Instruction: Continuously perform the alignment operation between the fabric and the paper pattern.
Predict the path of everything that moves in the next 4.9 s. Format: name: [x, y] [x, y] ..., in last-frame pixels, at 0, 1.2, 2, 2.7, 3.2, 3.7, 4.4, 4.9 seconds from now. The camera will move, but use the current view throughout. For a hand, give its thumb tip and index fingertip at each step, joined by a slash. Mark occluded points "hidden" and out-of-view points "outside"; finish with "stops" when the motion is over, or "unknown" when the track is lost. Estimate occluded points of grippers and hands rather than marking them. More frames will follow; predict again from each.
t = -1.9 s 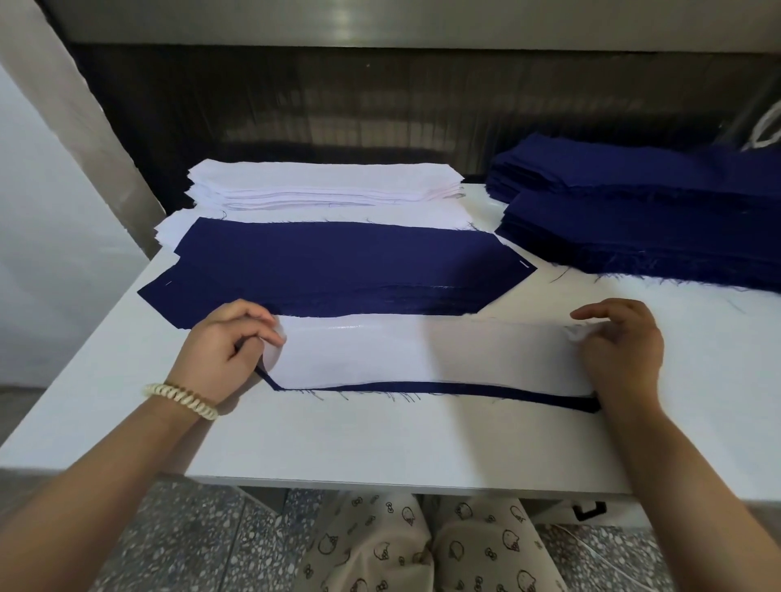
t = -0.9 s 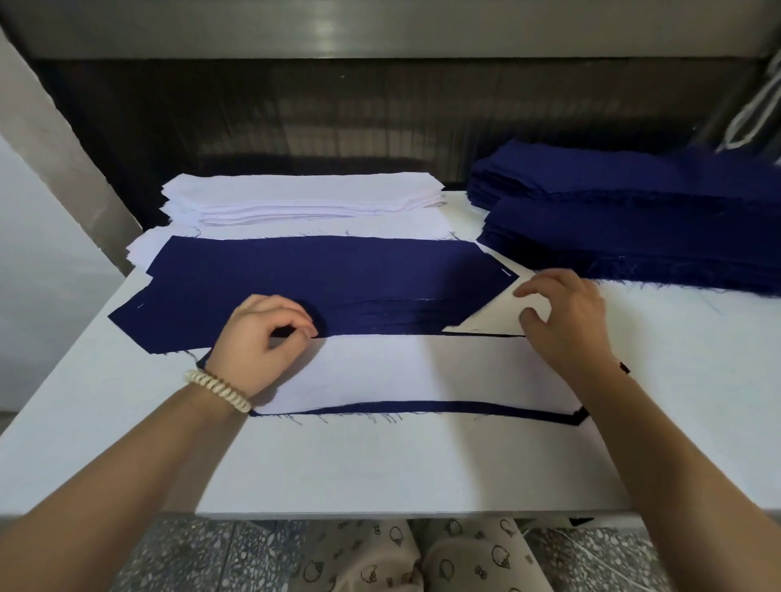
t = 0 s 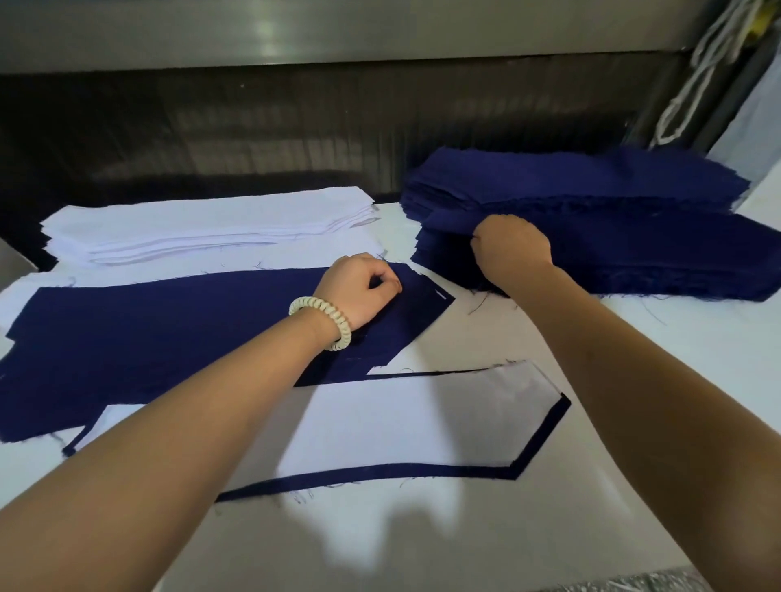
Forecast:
navy fabric collar piece: [604, 234] [617, 234] [333, 325] [307, 432] [301, 449] [310, 447] [319, 440] [318, 436]
left hand: [391, 280]/[397, 291] [442, 180]/[455, 202] [200, 328]/[191, 291] [139, 431]/[134, 395] [122, 439]/[120, 404] [130, 442]/[127, 408] [141, 450]/[137, 412] [143, 451]/[52, 416]
right hand: [481, 237]/[487, 247] [481, 252]/[485, 219] [507, 296]/[512, 269] [512, 370]/[509, 353] [527, 398]/[505, 367] [544, 390]/[519, 376] [537, 395]/[520, 378] [507, 403]/[538, 346]

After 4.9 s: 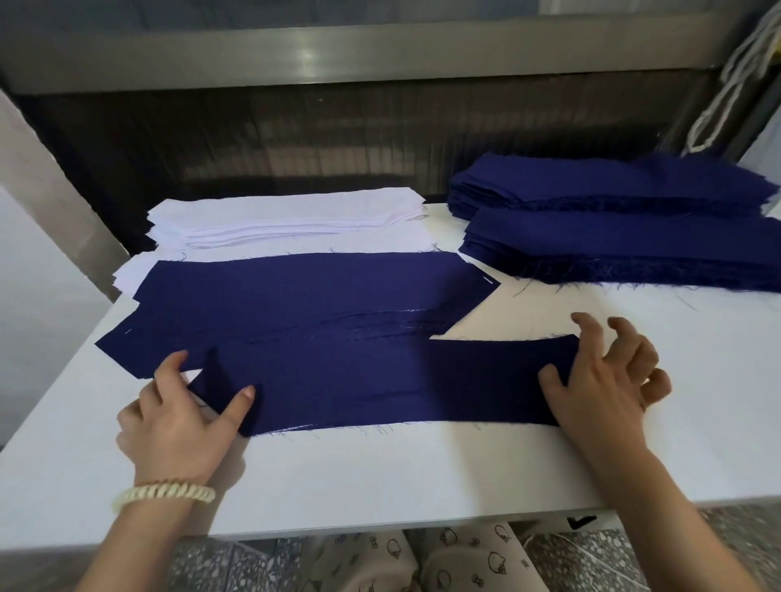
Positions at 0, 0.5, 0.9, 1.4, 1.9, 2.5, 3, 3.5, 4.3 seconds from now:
navy fabric collar piece: [397, 380] [400, 379] [403, 379] [366, 305] [326, 292] [332, 292] [321, 287] stops
left hand: [248, 391]/[180, 357] [265, 392]/[267, 364] [290, 397]/[257, 353] [225, 326]/[183, 280] [199, 281]/[174, 261] [207, 286]/[168, 275] [275, 280]/[234, 279] [432, 265]/[401, 242] [487, 238]/[492, 197]
right hand: [552, 369]/[581, 319] [548, 371]/[552, 305] [560, 358]/[524, 324] [526, 301]/[556, 260] [464, 263]/[485, 224] [473, 261]/[478, 227] [474, 262]/[458, 243] [493, 245]/[497, 217] [502, 216]/[505, 220]

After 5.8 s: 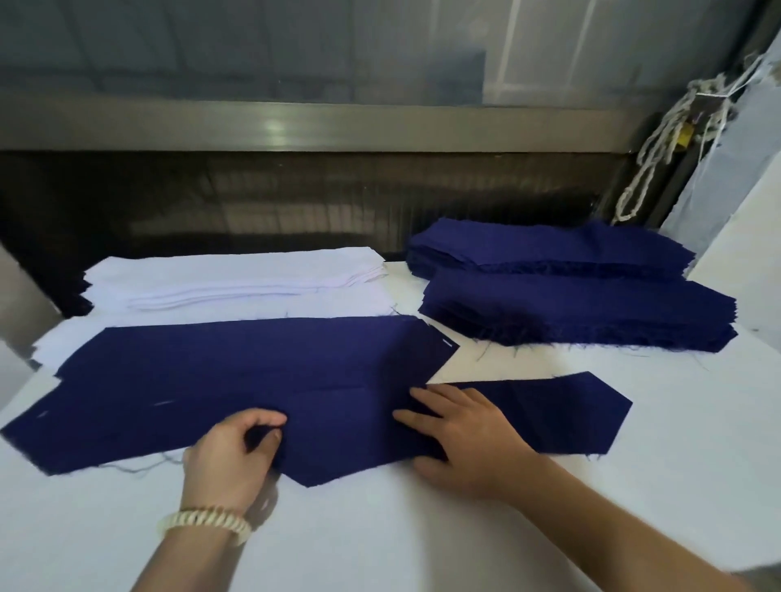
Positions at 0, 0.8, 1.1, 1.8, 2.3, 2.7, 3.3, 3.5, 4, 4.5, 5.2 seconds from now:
navy fabric collar piece: [439, 421] [392, 462] stops
white collar pattern piece: [234, 271] [234, 271] [234, 271] [234, 271] [242, 271] [263, 279] [345, 346] [357, 379] [360, 403] [369, 401] [380, 435]
left hand: [274, 430]/[289, 420] [233, 408]/[216, 390] [228, 342]/[208, 325] [231, 332]/[207, 320] [226, 334]/[203, 320] [223, 330]/[188, 287] [228, 354]/[254, 337] [223, 404]/[269, 373] [230, 466]/[261, 435] [237, 436]/[250, 428] [227, 466]/[263, 472]
right hand: [405, 452]/[386, 400] [365, 353]/[355, 322] [340, 320]/[345, 291] [340, 322]/[349, 288] [338, 324]/[343, 278] [347, 300]/[357, 256] [450, 332]/[448, 295] [485, 370]/[477, 319] [492, 400]/[465, 385] [500, 396]/[482, 389] [539, 392]/[533, 382]

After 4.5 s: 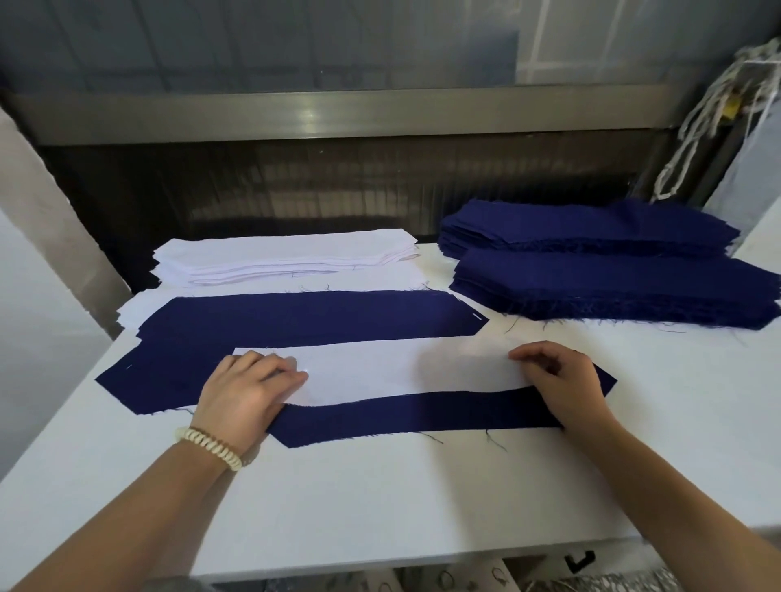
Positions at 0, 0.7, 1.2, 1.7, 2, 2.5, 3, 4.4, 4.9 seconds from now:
white collar pattern piece: [403, 367] [413, 395] [410, 393] [421, 395] [420, 394] [416, 395] [419, 411] stops
white collar pattern piece: [286, 250] [286, 250] [286, 250] [286, 250] [286, 250] [286, 250] [286, 250] [312, 252] [330, 254]
left hand: [289, 389]/[299, 383] [282, 410]/[311, 419] [271, 406]/[303, 416] [268, 406]/[302, 413] [264, 411]/[296, 410] [285, 405]/[297, 395] [260, 310]/[260, 302] [263, 295]/[230, 244] [251, 286]/[241, 236]
right hand: [528, 363]/[509, 355] [566, 358]/[560, 349] [575, 387]/[548, 374] [588, 382]/[558, 366] [585, 379]/[558, 363] [548, 385]/[529, 371] [414, 296]/[412, 274] [411, 272]/[410, 219] [445, 269]/[434, 253]

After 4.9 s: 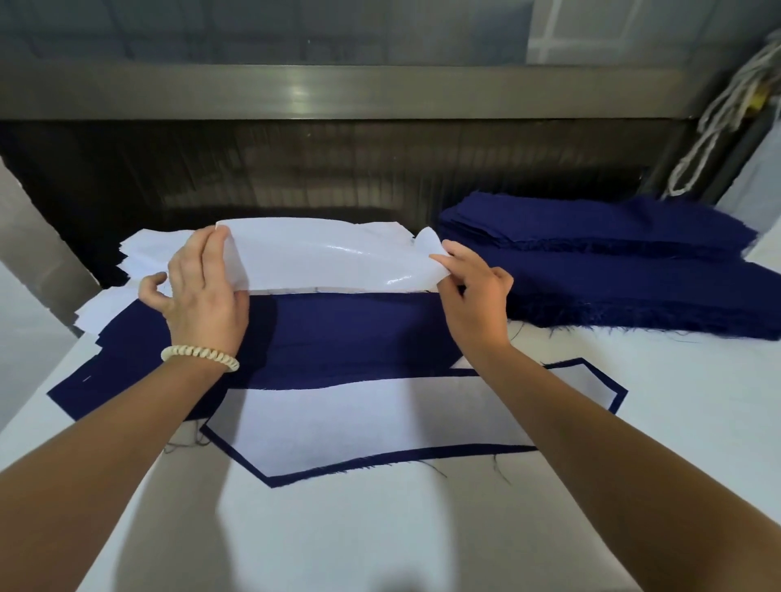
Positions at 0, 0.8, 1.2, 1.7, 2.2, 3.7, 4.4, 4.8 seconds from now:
white collar pattern piece: [317, 254] [403, 383] [404, 402] stops
left hand: [227, 288]/[213, 231] [243, 404]/[285, 378] [242, 428]/[277, 391] [242, 422]/[270, 407] [225, 440]/[262, 430] [254, 440]/[266, 435] [249, 436]/[265, 434] [243, 434]/[260, 434]
right hand: [446, 273]/[434, 254] [568, 378]/[546, 355] [587, 374]/[555, 364] [584, 375]/[559, 366] [593, 379]/[561, 371] [584, 390]/[551, 382] [580, 388]/[549, 380] [577, 390]/[549, 382]

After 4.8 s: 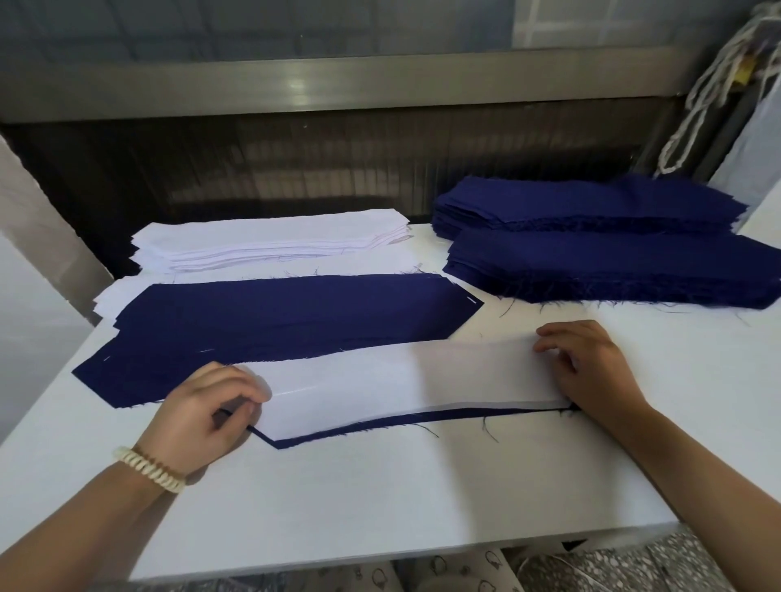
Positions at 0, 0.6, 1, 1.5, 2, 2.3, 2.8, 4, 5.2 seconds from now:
navy fabric collar piece: [613, 253] [613, 253] [613, 253] [613, 253] [619, 250] [620, 249] [624, 247] [491, 280] [410, 382]
left hand: [250, 400]/[266, 402] [253, 400]/[268, 400] [252, 399]/[266, 405] [348, 322]/[359, 325] [394, 309]/[408, 311] [405, 324]/[411, 322] [394, 318]/[406, 315] [351, 262]/[368, 267] [256, 389]/[260, 382]
right hand: [565, 358]/[538, 352] [558, 357]/[540, 352] [564, 347]/[552, 340] [501, 271]/[505, 241] [510, 259]/[517, 272] [510, 254]/[513, 265] [518, 238]/[519, 245] [505, 314]/[482, 281] [589, 390]/[549, 357]

